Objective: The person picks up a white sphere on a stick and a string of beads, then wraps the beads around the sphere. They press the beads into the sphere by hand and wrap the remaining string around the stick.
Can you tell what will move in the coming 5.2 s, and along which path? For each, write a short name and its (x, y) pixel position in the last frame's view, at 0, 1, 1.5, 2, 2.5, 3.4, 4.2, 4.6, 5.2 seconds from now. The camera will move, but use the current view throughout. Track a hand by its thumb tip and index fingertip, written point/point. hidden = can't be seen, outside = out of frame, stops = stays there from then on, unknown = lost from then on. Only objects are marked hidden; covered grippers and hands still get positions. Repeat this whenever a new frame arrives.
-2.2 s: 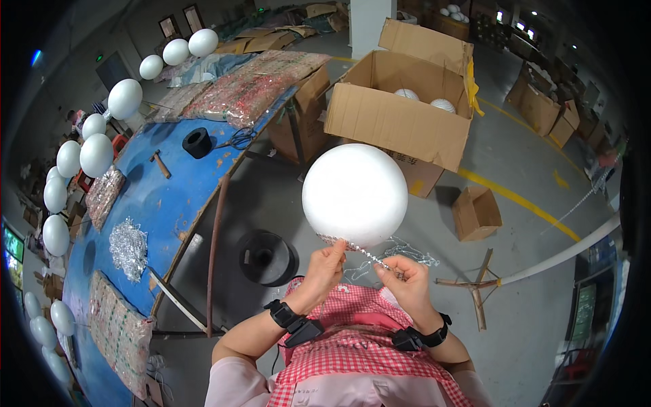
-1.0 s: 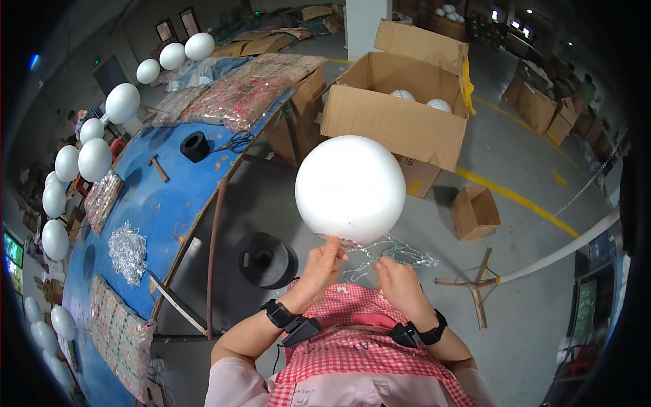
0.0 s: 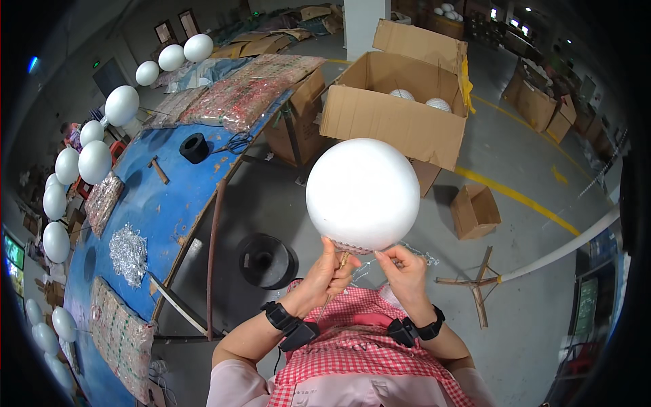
white foam sphere on a stick: (363, 195) (356, 191) (361, 199) (352, 198) (352, 198) (356, 199) (364, 206) (346, 197) (350, 202)
left hand: (321, 236)/(355, 268) (337, 232)/(345, 255) (332, 232)/(347, 260) (323, 233)/(342, 259) (335, 240)/(340, 257) (328, 237)/(345, 261) (342, 245)/(346, 266) (329, 237)/(334, 259) (320, 235)/(334, 265)
right hand: (378, 256)/(383, 258) (379, 272)/(381, 267) (390, 255)/(392, 253) (391, 261)/(388, 261) (392, 258)/(391, 256) (387, 256)/(386, 257) (380, 265)/(386, 265) (392, 264)/(385, 265) (391, 255)/(393, 252)

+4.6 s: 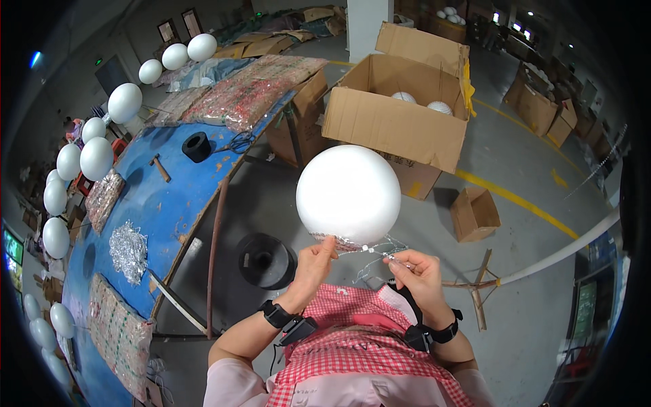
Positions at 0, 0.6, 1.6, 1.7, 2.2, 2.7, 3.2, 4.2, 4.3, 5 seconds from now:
white foam sphere on a stick: (348, 197) (351, 202) (342, 199) (345, 201) (351, 203) (347, 202) (353, 203) (384, 104) (380, 95) (321, 5)
string of silver beads: (375, 252) (375, 251) (373, 248) (373, 247) (376, 247) (375, 247) (374, 248) (363, 152) (360, 142) (287, 95)
left hand: (331, 237)/(335, 259) (322, 235)/(335, 264) (316, 234)/(330, 263) (316, 234)/(331, 264) (314, 233)/(333, 264) (312, 234)/(332, 264) (315, 233)/(333, 264) (339, 164)/(348, 154) (335, 158)/(344, 146) (217, 155)/(227, 154)
right hand: (393, 264)/(386, 265) (392, 255)/(394, 252) (391, 260)/(393, 252) (392, 256)/(395, 251) (388, 255)/(389, 256) (393, 254)/(387, 256) (384, 255)/(389, 254) (356, 151)/(347, 149) (354, 143)/(344, 142) (301, 60)/(298, 63)

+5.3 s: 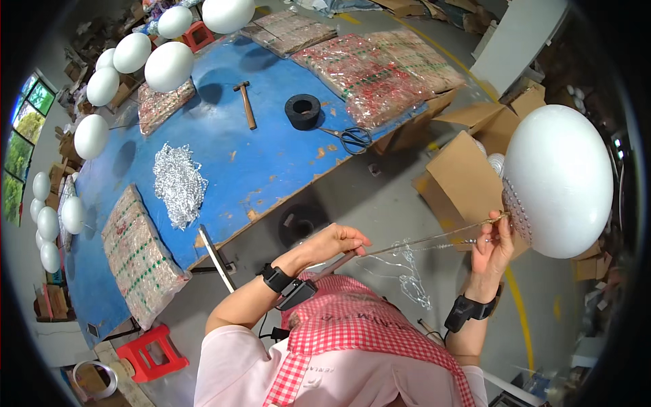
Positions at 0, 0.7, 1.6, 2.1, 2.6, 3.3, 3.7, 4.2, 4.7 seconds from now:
white foam sphere on a stick: (557, 182) (528, 158) (430, 182) (432, 187) (436, 191) stops
string of silver beads: (458, 243) (443, 235) (399, 232) (413, 241) (415, 248) (411, 245) (413, 245) (414, 247) (412, 241)
left hand: (360, 243)/(368, 245) (360, 248)/(366, 250) (363, 252)/(360, 250) (403, 239)/(388, 217) (406, 228)/(387, 209) (400, 223)/(384, 206) (409, 233)/(387, 209) stops
right hand: (505, 218)/(500, 212) (482, 202)/(479, 197) (388, 234)/(389, 228) (402, 250)/(410, 247) (407, 269)/(408, 278) (416, 263)/(422, 255) (410, 262)/(418, 248) (420, 258)/(418, 255) (413, 261)/(416, 248)

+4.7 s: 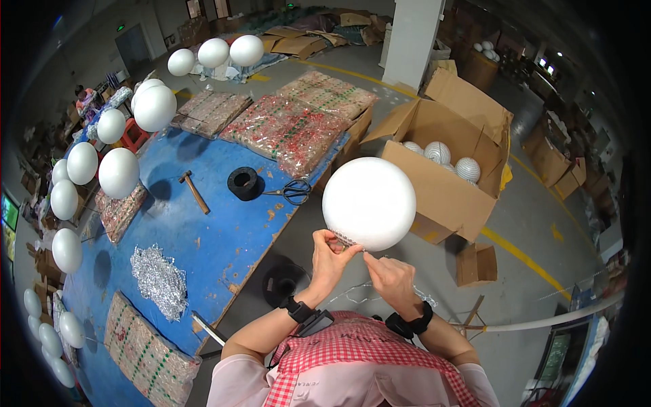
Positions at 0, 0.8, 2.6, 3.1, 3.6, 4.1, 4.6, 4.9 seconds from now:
string of silver beads: (364, 251) (372, 258) (373, 262) (377, 262) (376, 259) (379, 257) (376, 257) (372, 254)
left hand: (359, 247)/(334, 237) (359, 248)/(332, 235) (358, 248)/(331, 235) (358, 249)/(331, 234) (356, 247)/(331, 233) (359, 247)/(331, 234) (351, 244)/(332, 234) (347, 241)/(333, 234)
right hand: (372, 267)/(368, 256) (377, 266)/(379, 259) (382, 275)/(379, 275) (385, 278)/(386, 280) (397, 264)/(389, 263) (391, 269)/(383, 278) (388, 265)/(389, 267) (383, 261)/(385, 264)

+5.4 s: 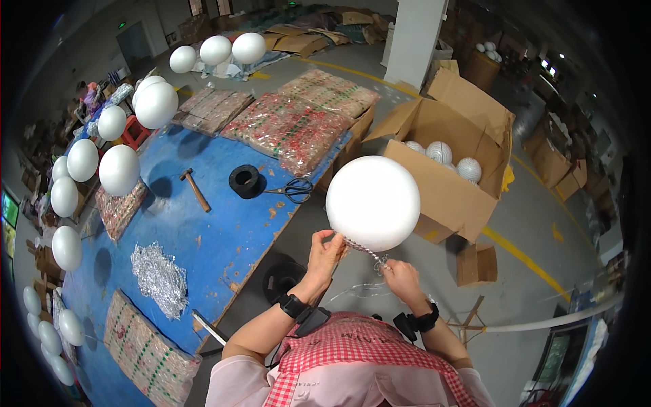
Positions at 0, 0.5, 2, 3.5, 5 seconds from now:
left hand: (341, 235)/(334, 233) (356, 245)/(336, 230) (338, 231)/(341, 234) (348, 243)/(333, 233) (347, 241)/(328, 229)
right hand: (384, 267)/(387, 270) (395, 276)/(391, 274) (378, 256)/(383, 258) (390, 271)/(389, 271) (400, 264)/(399, 262)

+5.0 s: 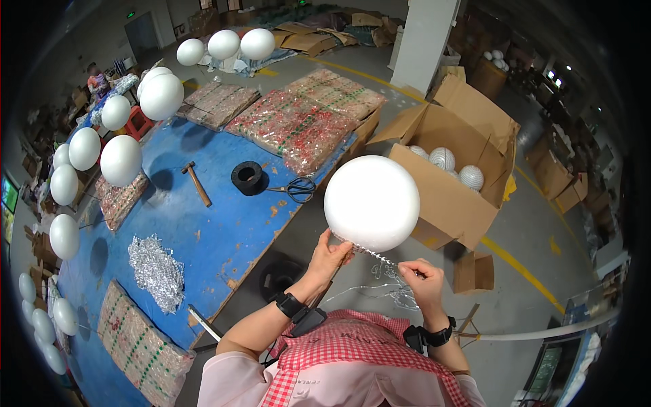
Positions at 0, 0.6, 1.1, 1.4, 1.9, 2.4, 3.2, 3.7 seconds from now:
left hand: (350, 244)/(331, 230) (339, 235)/(339, 237) (350, 239)/(346, 240) (347, 236)/(342, 235) (348, 238)/(333, 233) (340, 232)/(337, 235) (351, 238)/(337, 236) (343, 232)/(335, 234)
right hand: (402, 270)/(402, 267) (388, 259)/(394, 260) (392, 272)/(389, 278) (408, 270)/(405, 265) (415, 264)/(403, 271) (409, 268)/(409, 261) (405, 264)/(401, 267) (405, 264)/(408, 264)

